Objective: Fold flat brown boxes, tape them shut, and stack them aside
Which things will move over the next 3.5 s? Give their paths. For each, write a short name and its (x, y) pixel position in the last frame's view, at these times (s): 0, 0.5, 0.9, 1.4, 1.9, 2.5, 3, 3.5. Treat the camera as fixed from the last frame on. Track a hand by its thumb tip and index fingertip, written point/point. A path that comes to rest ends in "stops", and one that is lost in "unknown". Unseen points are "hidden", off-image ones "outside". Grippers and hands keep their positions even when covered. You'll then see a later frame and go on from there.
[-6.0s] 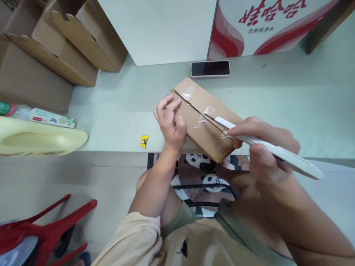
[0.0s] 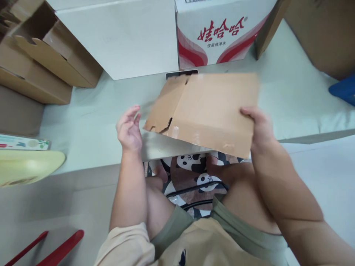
taped brown cardboard box: hidden (335, 74) outside outside outside hidden hidden hidden
left hand: (131, 121)/(138, 111) (127, 117)/(131, 110) (133, 111)/(143, 116) (139, 118)/(144, 121) (173, 140)/(171, 134) (172, 140)/(172, 135) (161, 137)/(166, 136) (77, 87)/(61, 88)

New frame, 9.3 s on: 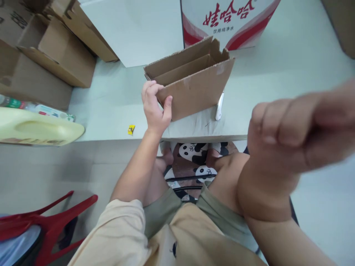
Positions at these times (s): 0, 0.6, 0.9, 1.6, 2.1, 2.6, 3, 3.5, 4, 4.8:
white utility knife: (220, 106) (220, 106) (220, 106) (220, 106) (220, 106) (220, 106) (220, 106) (220, 106) (220, 106) (214, 87)
taped brown cardboard box: (190, 80) (177, 96) (172, 97) (176, 100) (179, 103) (166, 96) (178, 90) (186, 94) (172, 111) (177, 111)
left hand: (169, 98)/(160, 89) (153, 115)/(142, 104) (144, 113)/(140, 101) (155, 111)/(142, 92) (155, 108)/(157, 98) (127, 105)/(130, 99) (143, 100)/(161, 107) (171, 113)/(176, 114) (155, 107)/(158, 93) (158, 109)/(164, 94)

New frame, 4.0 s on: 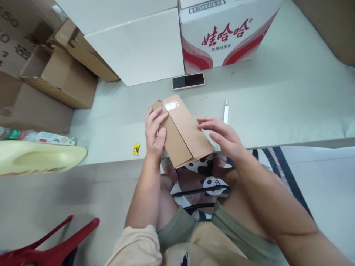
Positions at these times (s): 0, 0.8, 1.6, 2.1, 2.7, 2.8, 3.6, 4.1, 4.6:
white utility knife: (226, 113) (225, 106) (209, 126) (212, 128) (210, 130) (209, 129) (209, 131) stops
taped brown cardboard box: (183, 132) (189, 131) (198, 135) stops
left hand: (166, 130)/(168, 114) (170, 132)/(174, 116) (188, 137)/(191, 120) (188, 138)/(190, 121) (187, 138)/(190, 122) (187, 138)/(190, 122) stops
right hand: (207, 137)/(195, 134) (220, 115)/(223, 110) (209, 132)/(202, 124) (220, 137)/(208, 129) (222, 138)/(207, 132) (220, 139)/(206, 132) (221, 139)/(208, 133) (208, 143)/(201, 133) (212, 136)/(205, 128)

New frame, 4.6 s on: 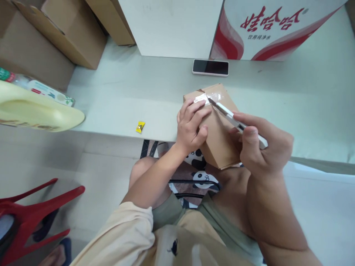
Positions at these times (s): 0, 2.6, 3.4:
white utility knife: (237, 122) (234, 102) (234, 102)
taped brown cardboard box: (216, 126) (198, 104) (197, 99)
left hand: (206, 128)/(211, 110) (166, 100)/(176, 103) unknown
right hand: (243, 126)/(231, 117) (228, 112)/(220, 117) (213, 132)/(226, 100)

